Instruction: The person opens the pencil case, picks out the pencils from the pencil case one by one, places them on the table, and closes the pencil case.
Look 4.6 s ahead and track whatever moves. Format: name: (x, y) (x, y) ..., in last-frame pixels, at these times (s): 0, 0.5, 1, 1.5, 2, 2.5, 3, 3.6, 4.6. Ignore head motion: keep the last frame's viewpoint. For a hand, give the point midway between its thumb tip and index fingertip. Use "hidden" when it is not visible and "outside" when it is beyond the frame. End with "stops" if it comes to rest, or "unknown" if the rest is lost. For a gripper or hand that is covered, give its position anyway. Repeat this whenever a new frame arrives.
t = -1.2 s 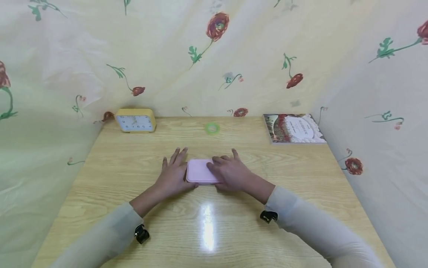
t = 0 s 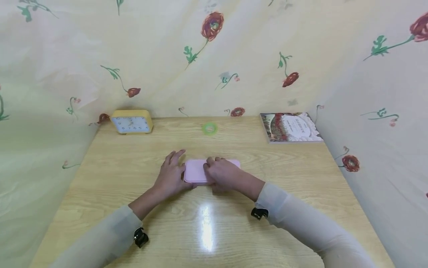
left hand: (198, 176) (200, 175) (198, 175) (200, 174) (200, 174) (200, 173) (203, 165) (202, 166) unknown
right hand: (217, 177) (217, 177) (216, 161) (224, 143) (221, 156) (219, 162) (220, 162) (214, 165) (213, 166)

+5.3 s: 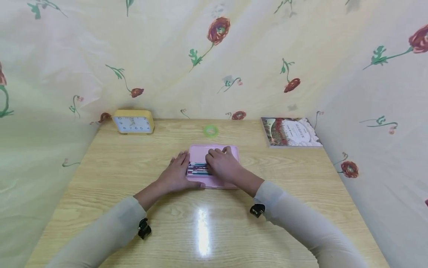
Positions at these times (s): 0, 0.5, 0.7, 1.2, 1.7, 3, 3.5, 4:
teal pencil: (211, 165) (235, 159) (249, 157) (265, 159) stops
right hand: (216, 165) (237, 160) (251, 158) (267, 160) (265, 160) (220, 170) stops

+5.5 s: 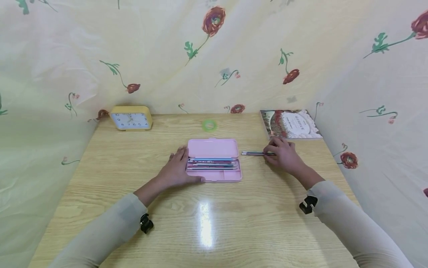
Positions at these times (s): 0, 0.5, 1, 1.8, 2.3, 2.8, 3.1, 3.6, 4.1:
light blue pencil: (211, 159) (211, 159) (211, 159) (212, 160) (210, 159) (210, 158) (210, 158) (212, 155) (227, 151)
right hand: (272, 156) (267, 155) (243, 159) (237, 160) (232, 160) (218, 159) (215, 159) (220, 156) (233, 153)

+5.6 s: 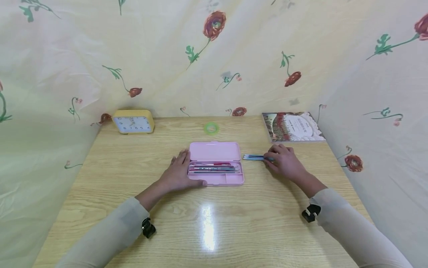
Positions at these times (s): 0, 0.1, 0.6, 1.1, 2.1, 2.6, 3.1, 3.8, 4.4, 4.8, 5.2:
red and black pencil: hidden hidden hidden hidden hidden hidden (212, 166) (216, 159) (245, 154) (262, 156) (265, 160)
right hand: (271, 161) (272, 161) (272, 161) (261, 158) (222, 167) (222, 168) (222, 168) (227, 161) (253, 155) (269, 159) (274, 161)

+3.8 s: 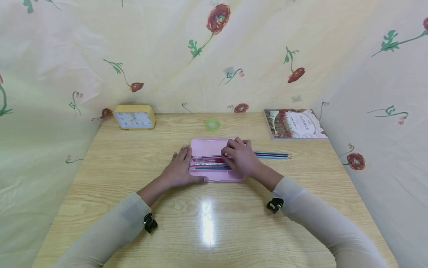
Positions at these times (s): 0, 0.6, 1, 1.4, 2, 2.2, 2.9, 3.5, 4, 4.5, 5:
red and black pencil: (218, 156) (247, 151) (264, 153) (267, 157) stops
right hand: (229, 158) (254, 152) (271, 156) (275, 159) (276, 160) (276, 159) (262, 156) (233, 163) (224, 165) stops

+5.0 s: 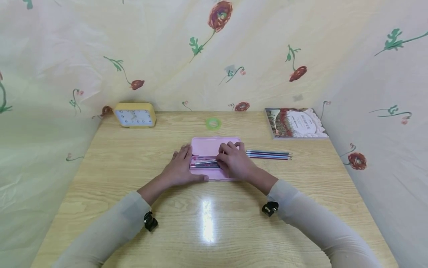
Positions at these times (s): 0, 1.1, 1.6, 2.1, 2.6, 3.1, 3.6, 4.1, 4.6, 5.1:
dark green pencil: (215, 159) (267, 156) (269, 159) stops
dark green pencil: hidden (216, 167) (216, 167) (216, 167) (216, 167) (216, 167) (216, 167) (216, 167) (215, 166) (222, 160)
right hand: (224, 162) (274, 159) (277, 160) (277, 161) (261, 157) (239, 167) (237, 169) (229, 169) (218, 168) (232, 161)

